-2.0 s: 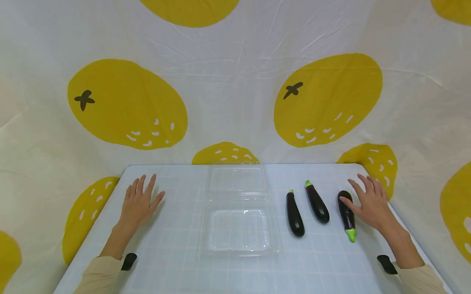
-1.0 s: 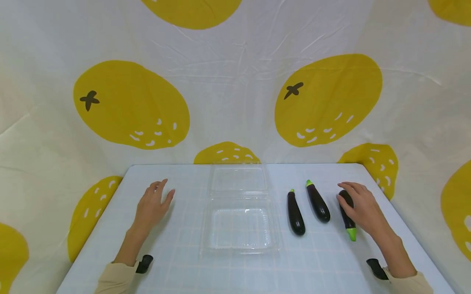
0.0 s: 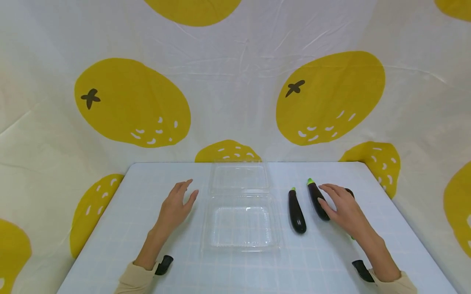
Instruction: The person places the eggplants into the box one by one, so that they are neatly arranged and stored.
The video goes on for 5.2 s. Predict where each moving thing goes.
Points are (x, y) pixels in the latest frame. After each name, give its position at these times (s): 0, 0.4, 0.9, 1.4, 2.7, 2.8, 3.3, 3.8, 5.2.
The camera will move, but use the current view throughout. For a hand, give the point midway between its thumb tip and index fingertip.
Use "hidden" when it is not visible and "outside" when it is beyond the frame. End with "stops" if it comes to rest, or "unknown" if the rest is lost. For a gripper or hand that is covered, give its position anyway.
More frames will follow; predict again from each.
dark purple eggplant: (296, 212) (296, 212) (296, 212) (296, 212) (295, 210) (295, 210) (295, 203) (287, 197) (250, 209)
left hand: (192, 189) (202, 191) (209, 194) stops
right hand: (321, 197) (313, 199) (302, 202) (291, 204) (292, 205) (293, 205) (293, 200) (286, 196) (247, 213)

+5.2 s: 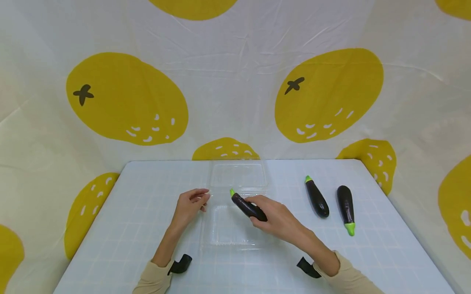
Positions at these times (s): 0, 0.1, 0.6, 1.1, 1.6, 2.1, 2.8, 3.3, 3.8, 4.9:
dark purple eggplant: (249, 208) (247, 211) (243, 225) (242, 232) (240, 236) (242, 232) stops
right hand: (247, 211) (246, 214) (242, 230) (239, 237) (239, 240) (248, 228) (263, 211) (280, 199) (295, 194) (313, 192)

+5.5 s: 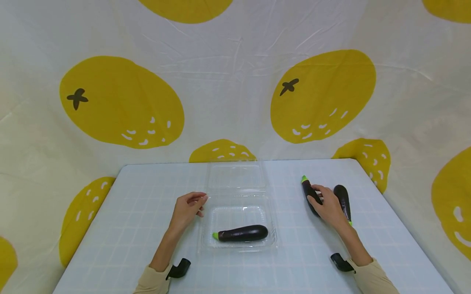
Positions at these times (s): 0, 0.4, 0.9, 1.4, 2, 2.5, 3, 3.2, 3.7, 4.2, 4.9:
dark purple eggplant: (312, 196) (311, 196) (308, 195) (303, 192) (295, 191) (282, 191) (268, 196) (260, 198) (245, 208) (240, 213) (239, 221)
right hand: (312, 193) (311, 195) (309, 196) (305, 194) (295, 194) (283, 196) (268, 201) (262, 203) (247, 212) (242, 218) (240, 225)

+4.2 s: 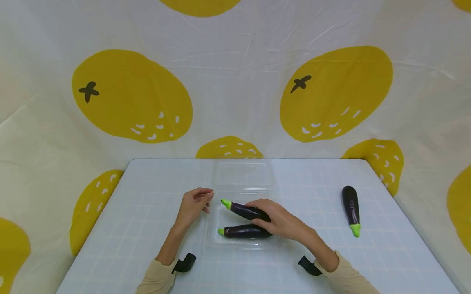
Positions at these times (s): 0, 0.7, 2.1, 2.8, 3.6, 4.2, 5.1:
right hand: (249, 216) (246, 223) (251, 217) (266, 209) (292, 203) (312, 202) (338, 204)

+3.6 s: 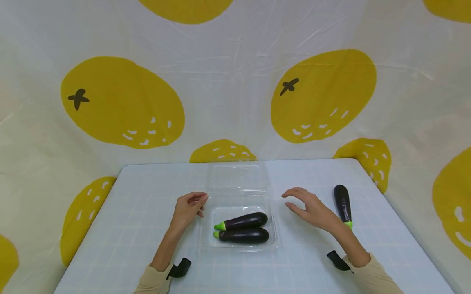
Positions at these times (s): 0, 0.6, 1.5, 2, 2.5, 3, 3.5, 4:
right hand: (285, 204) (304, 201) (330, 203) (340, 205) (343, 208) (348, 211) (349, 213) (348, 209)

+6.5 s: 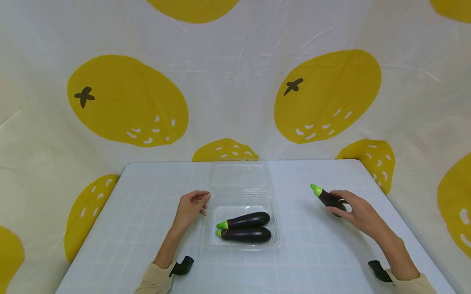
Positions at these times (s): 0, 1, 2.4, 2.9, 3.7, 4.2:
dark purple eggplant: (330, 201) (312, 198) (273, 193) (257, 195) (246, 202) (244, 204)
right hand: (331, 205) (314, 203) (272, 200) (256, 201) (246, 207) (244, 209)

